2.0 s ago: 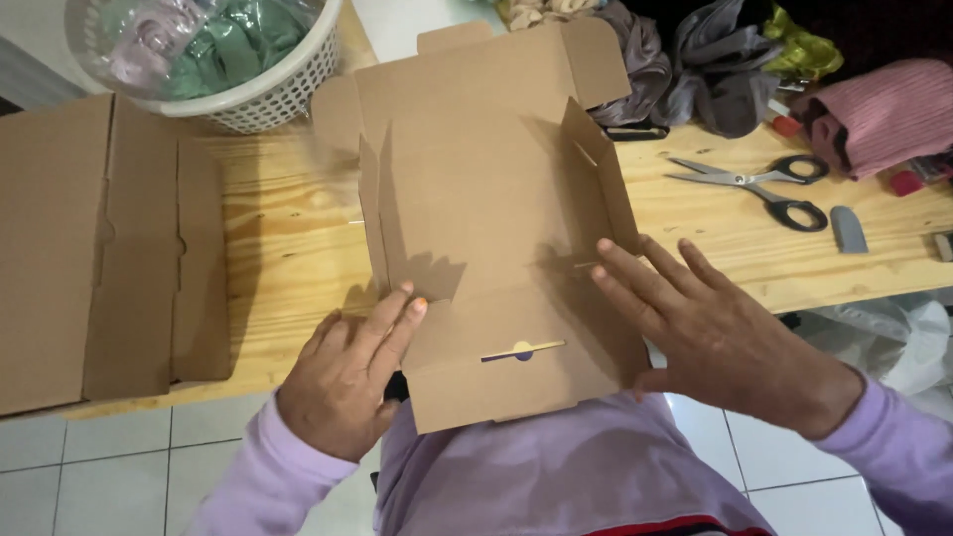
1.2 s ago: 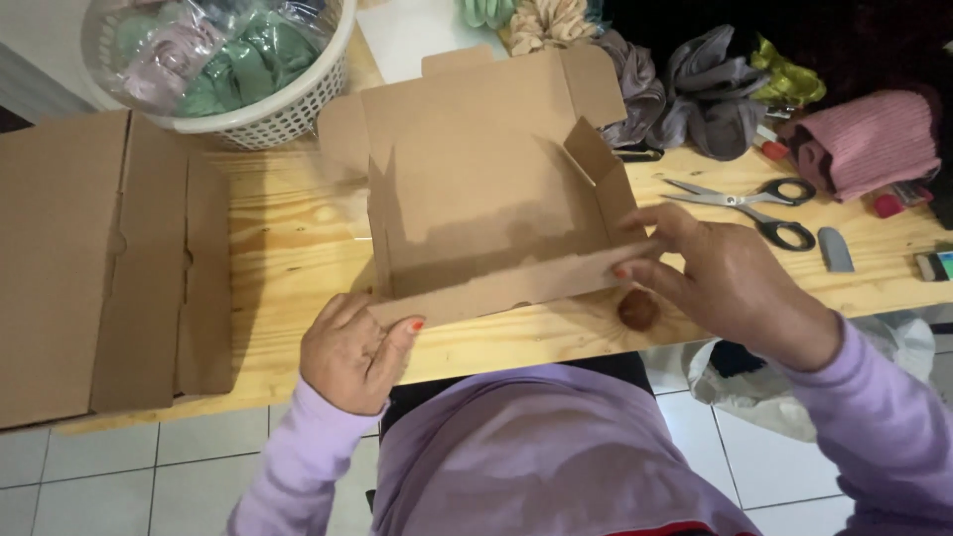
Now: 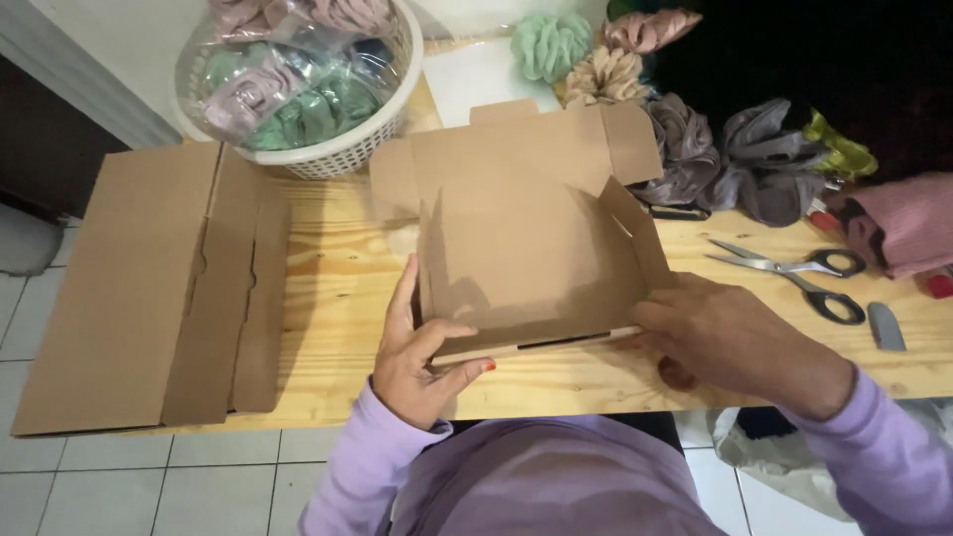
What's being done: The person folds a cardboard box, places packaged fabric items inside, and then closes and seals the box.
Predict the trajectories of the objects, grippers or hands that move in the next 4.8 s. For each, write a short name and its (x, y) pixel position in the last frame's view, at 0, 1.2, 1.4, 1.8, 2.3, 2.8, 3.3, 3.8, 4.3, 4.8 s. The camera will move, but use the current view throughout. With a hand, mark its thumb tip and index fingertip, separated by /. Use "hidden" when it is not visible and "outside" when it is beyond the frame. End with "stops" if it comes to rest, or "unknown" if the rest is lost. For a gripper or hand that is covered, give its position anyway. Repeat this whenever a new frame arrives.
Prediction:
brown cardboard mailer box: (529, 246) (482, 244) (477, 245) (501, 239) (526, 249) (534, 229) (533, 228) (523, 221) (527, 230) (528, 236)
bagged dusty pink scrunchie: (305, 15) (305, 15) (297, 11) outside (539, 158) (508, 269) (516, 287) (499, 300) (511, 300) (509, 298)
left hand: (488, 361)/(471, 335) (466, 342)/(470, 320) (465, 346)/(468, 318) (482, 348)/(448, 346) (482, 345)/(457, 345) (485, 352)/(460, 344) (487, 352)/(469, 322) (498, 371)/(480, 285) (489, 369)/(478, 296) (484, 367)/(482, 295)
right hand: (669, 342)/(672, 340) (260, 25)/outside (293, 9)/outside outside (520, 170)/(503, 157) (509, 336)/(475, 288) (533, 305)/(476, 247) (510, 319)/(447, 264) (486, 285)/(425, 215) (341, 115)/(283, 33)

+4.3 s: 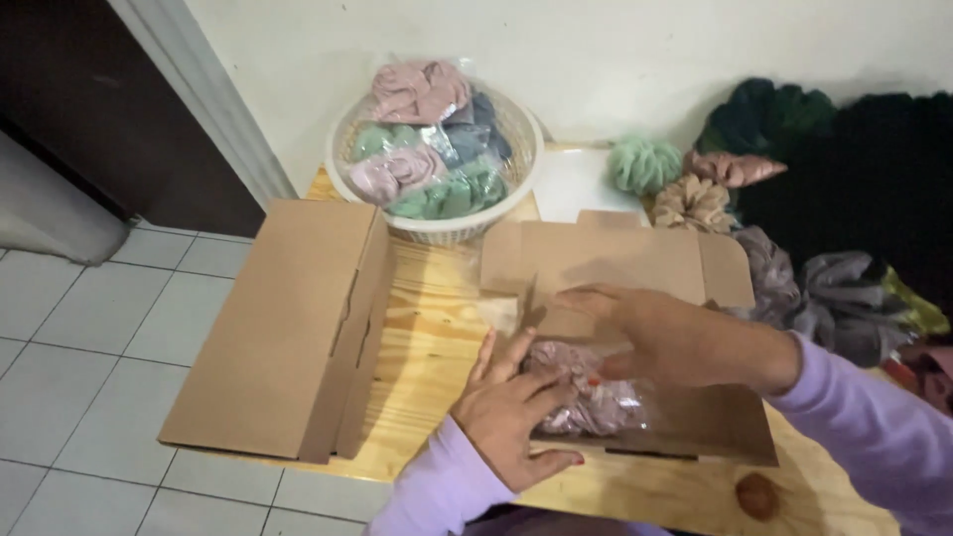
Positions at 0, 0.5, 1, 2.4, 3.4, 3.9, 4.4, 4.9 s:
brown cardboard mailer box: (633, 335) (631, 340) (613, 343) (637, 322) (628, 326) (630, 330) (624, 334) (613, 341)
bagged dusty pink scrunchie: (584, 390) (579, 379) (576, 375) (584, 375) (570, 352) (571, 361) (620, 448) (620, 448)
bagged green scrunchie: (451, 194) (451, 194) (437, 204) (683, 391) (646, 403) (667, 401) (649, 395) (649, 395)
left hand: (579, 462)/(575, 388) (576, 459)/(576, 386) (568, 456)/(568, 386) (587, 451)/(577, 380) (637, 434)/(646, 367) (630, 434)/(639, 374) (626, 409)/(648, 281) (597, 422)/(573, 337)
right hand: (588, 379)/(541, 304) (489, 209)/(461, 139) (462, 219)/(452, 195) (696, 375)/(698, 367) (667, 434)/(644, 374) (715, 382)/(710, 329) (659, 430)/(659, 357) (652, 429)/(658, 338)

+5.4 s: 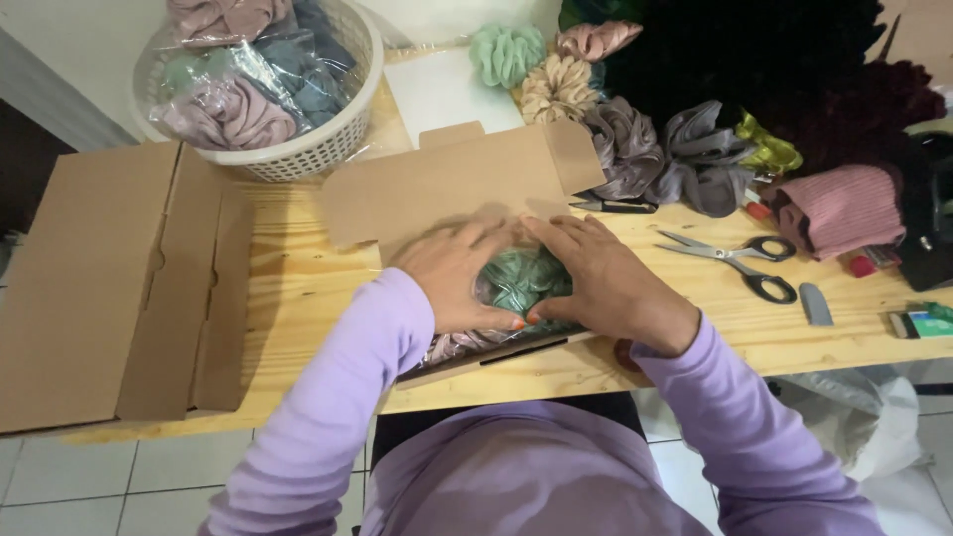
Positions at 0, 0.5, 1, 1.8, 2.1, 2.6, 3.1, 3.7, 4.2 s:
brown cardboard mailer box: (476, 238) (475, 230) (491, 240) (495, 238) (502, 249) (499, 265) (501, 275) (491, 291) (479, 272)
bagged green scrunchie: (524, 283) (533, 278) (549, 290) (555, 287) (557, 286) (561, 285) (552, 306) (487, 299) (487, 299)
left hand: (527, 325)/(514, 234) (534, 326)/(541, 236) (531, 321)/(548, 235) (528, 313)/(551, 236) (530, 311)/(547, 235) (524, 311)/(535, 241) (527, 323)/(519, 283) (336, 306)/(354, 269) (387, 278)/(355, 245)
right hand: (530, 319)/(526, 222) (532, 326)/(539, 189) (596, 157)/(596, 136) (611, 187)/(616, 118) (619, 215)/(637, 107) (619, 259)/(643, 159) (617, 266)/(630, 232) (593, 264)/(627, 229) (565, 277)/(597, 230)

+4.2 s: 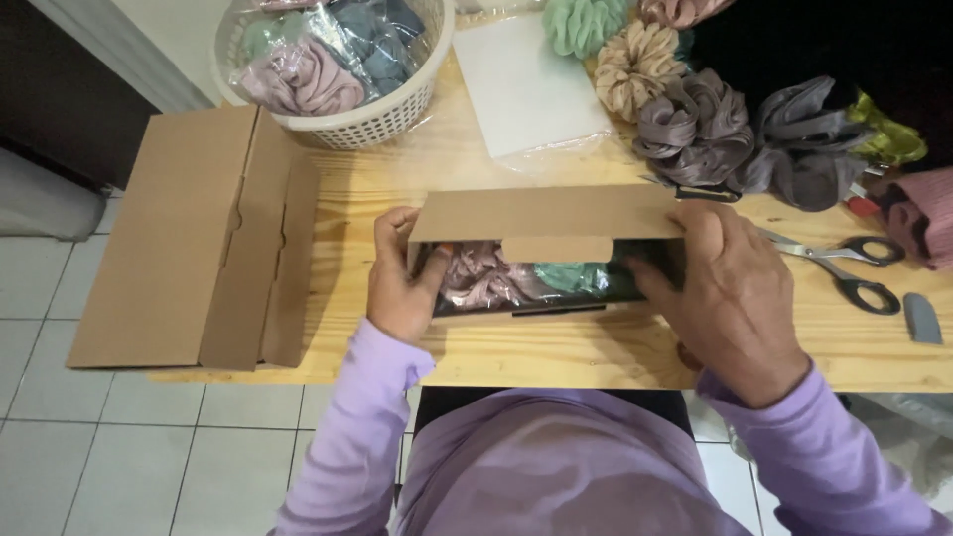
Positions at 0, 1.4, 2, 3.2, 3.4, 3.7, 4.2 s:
brown cardboard mailer box: (543, 253) (571, 258) (565, 256) (598, 238) (591, 221) (573, 233) (587, 232)
left hand: (447, 252)/(418, 217) (430, 230)/(436, 202) (437, 234)/(450, 208) (434, 210)/(468, 178) (480, 262)/(438, 177) (484, 255)/(467, 170) (498, 265)/(471, 182)
right hand: (636, 265)/(679, 217) (464, 199)/(431, 210) (454, 188)/(438, 212) (463, 214)/(453, 211) (455, 262)/(443, 220) (539, 259)/(532, 195) (686, 276)/(727, 186)

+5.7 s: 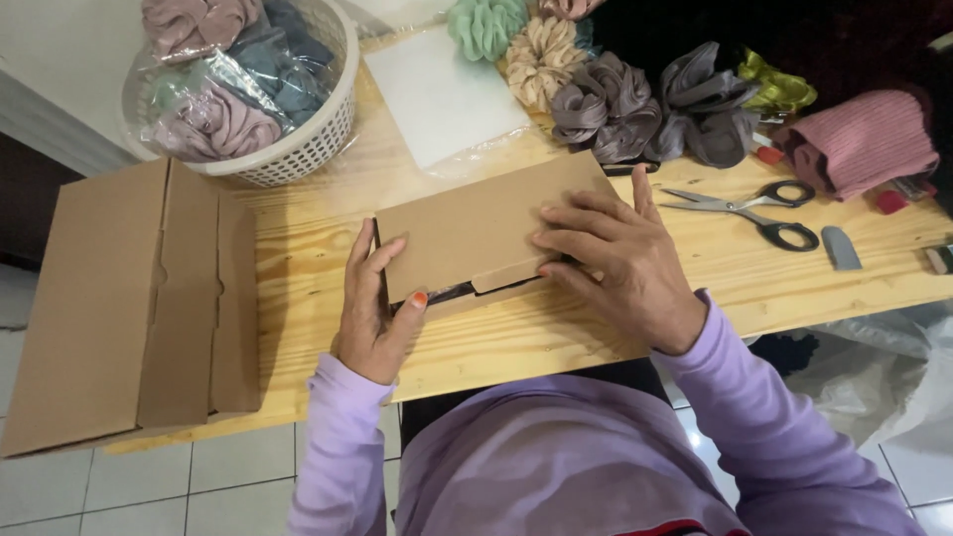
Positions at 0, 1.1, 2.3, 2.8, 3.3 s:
left hand: (426, 297)/(401, 243) (441, 311)/(427, 266) (401, 311)/(345, 244) (374, 286)/(368, 232) (421, 291)/(363, 232)
right hand: (532, 266)/(537, 243) (512, 276)/(512, 263) (559, 293)/(561, 196) (576, 247)/(598, 168) (588, 232)/(602, 169)

